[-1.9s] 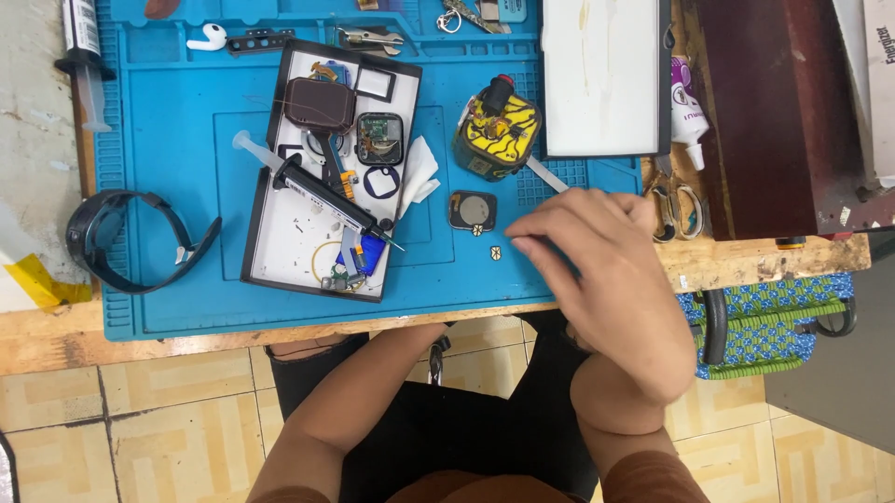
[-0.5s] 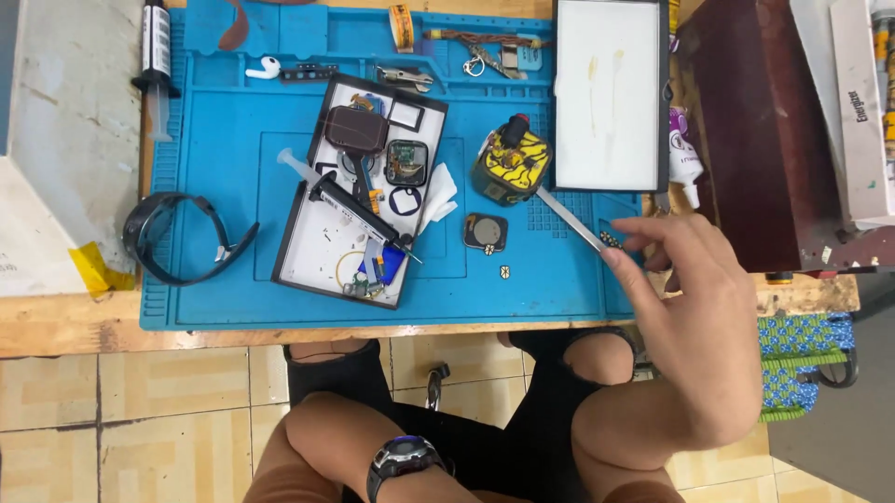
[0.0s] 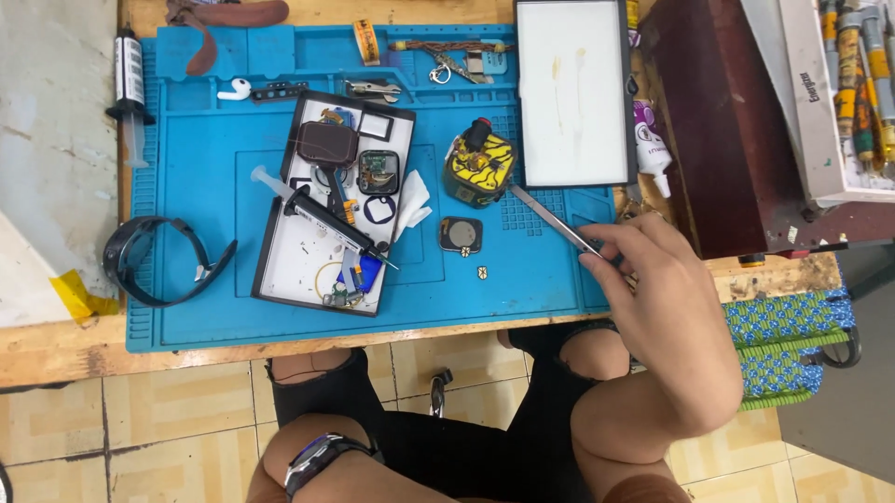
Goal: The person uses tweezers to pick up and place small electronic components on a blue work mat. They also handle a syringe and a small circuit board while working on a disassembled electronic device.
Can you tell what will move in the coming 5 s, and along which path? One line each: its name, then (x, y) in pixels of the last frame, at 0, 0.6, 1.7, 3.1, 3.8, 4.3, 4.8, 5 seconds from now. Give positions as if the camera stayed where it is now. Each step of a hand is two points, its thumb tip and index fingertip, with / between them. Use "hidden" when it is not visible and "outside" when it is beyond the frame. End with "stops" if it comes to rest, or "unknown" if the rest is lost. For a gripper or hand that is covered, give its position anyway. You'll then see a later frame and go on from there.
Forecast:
silver metal tweezers: (573, 238) (739, 283) (814, 434) hidden outside (585, 297) (477, 272) (465, 268)
right hand: (592, 258)/(583, 230) (682, 296)/(677, 284) (715, 446)/(653, 390) outside outside (570, 281)/(570, 263) (426, 262)/(421, 264) (421, 259)/(419, 261)

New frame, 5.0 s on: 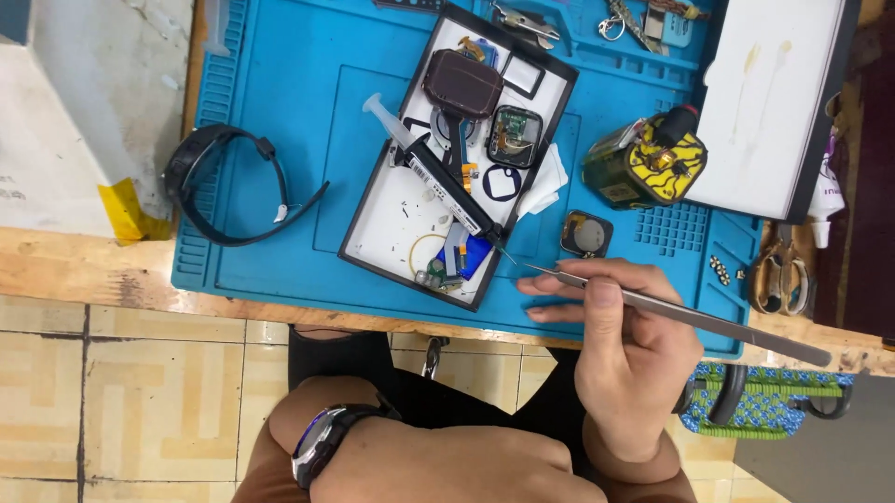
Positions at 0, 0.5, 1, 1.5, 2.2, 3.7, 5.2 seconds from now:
silver metal tweezers: (678, 314) (667, 304) (677, 289) (673, 282) stops
left hand: (586, 325)/(591, 333) (561, 477)/(564, 475) (510, 483)/(511, 480) (487, 409)/(486, 409) outside (404, 138)/(427, 126) (405, 138)/(424, 126)
right hand: (600, 279)/(569, 269) (592, 267)/(558, 261) (601, 260)/(556, 270) (603, 257)/(548, 277) (602, 258)/(544, 282) (609, 254)/(555, 282) (609, 253)/(553, 283)

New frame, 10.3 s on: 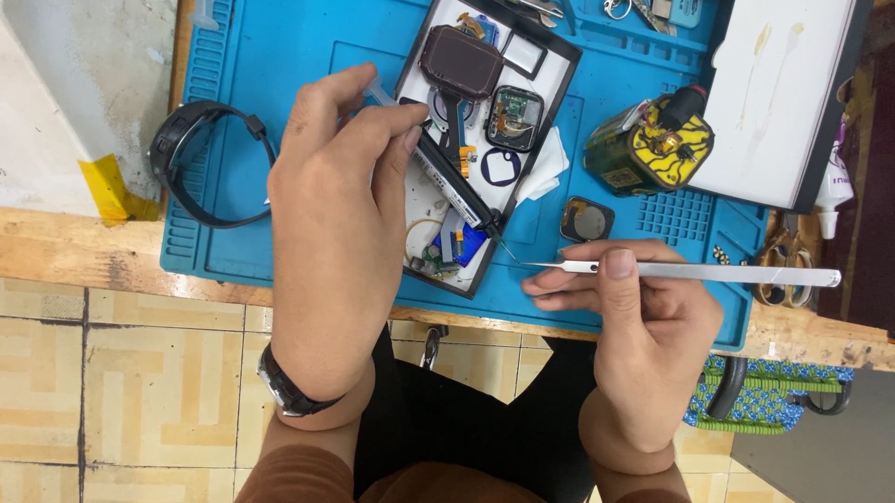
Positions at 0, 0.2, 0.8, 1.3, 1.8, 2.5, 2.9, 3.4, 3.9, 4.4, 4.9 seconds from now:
silver metal tweezers: (682, 271) (681, 271) (687, 272) (690, 272) (689, 272) (691, 272) (691, 272) (691, 272) (690, 272) (690, 272) outside
left hand: (402, 129)/(418, 106) (400, 129)/(417, 107) (403, 129)/(422, 115) (407, 125)/(426, 113) (406, 124)/(425, 110) (408, 126)/(424, 110) (407, 126)/(425, 110) (407, 126)/(425, 110) (406, 130)/(424, 110) (406, 130)/(423, 110) (467, 271)/(504, 238)
right hand: (617, 247)/(550, 284) (617, 247)/(550, 283) (617, 248)/(554, 284) (619, 246)/(555, 282) (623, 244)/(553, 281) (625, 246)/(563, 280) (626, 244)/(566, 275) (624, 244)/(560, 279) (626, 244)/(561, 279) (629, 244)/(563, 275) (845, 297)/(761, 292)

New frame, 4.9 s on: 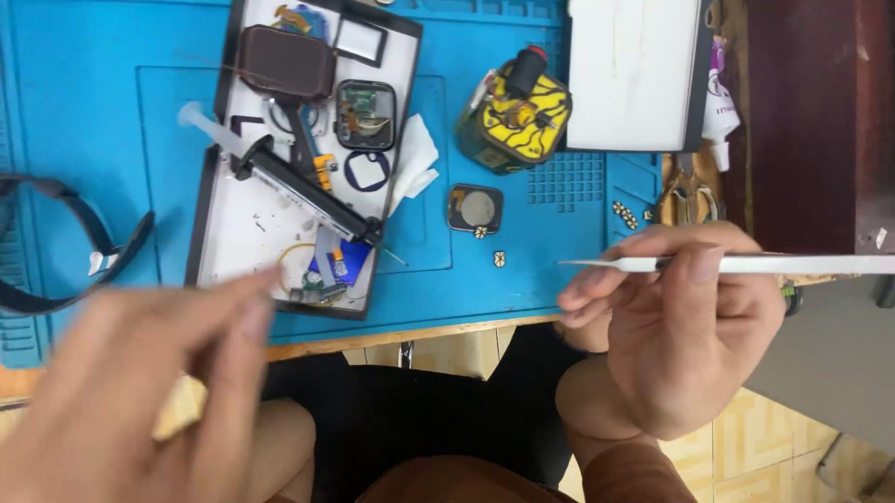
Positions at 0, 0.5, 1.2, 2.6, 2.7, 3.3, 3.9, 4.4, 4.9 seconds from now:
silver metal tweezers: (748, 264) (687, 262) (627, 237) (610, 246) stops
left hand: (299, 309)/(329, 265) (515, 317)/(500, 264) (517, 314)/(502, 273) (511, 297)/(498, 267) stops
right hand: (698, 253)/(630, 257) (591, 236)/(577, 226) (562, 219)/(544, 223) (549, 225)/(534, 230) stops

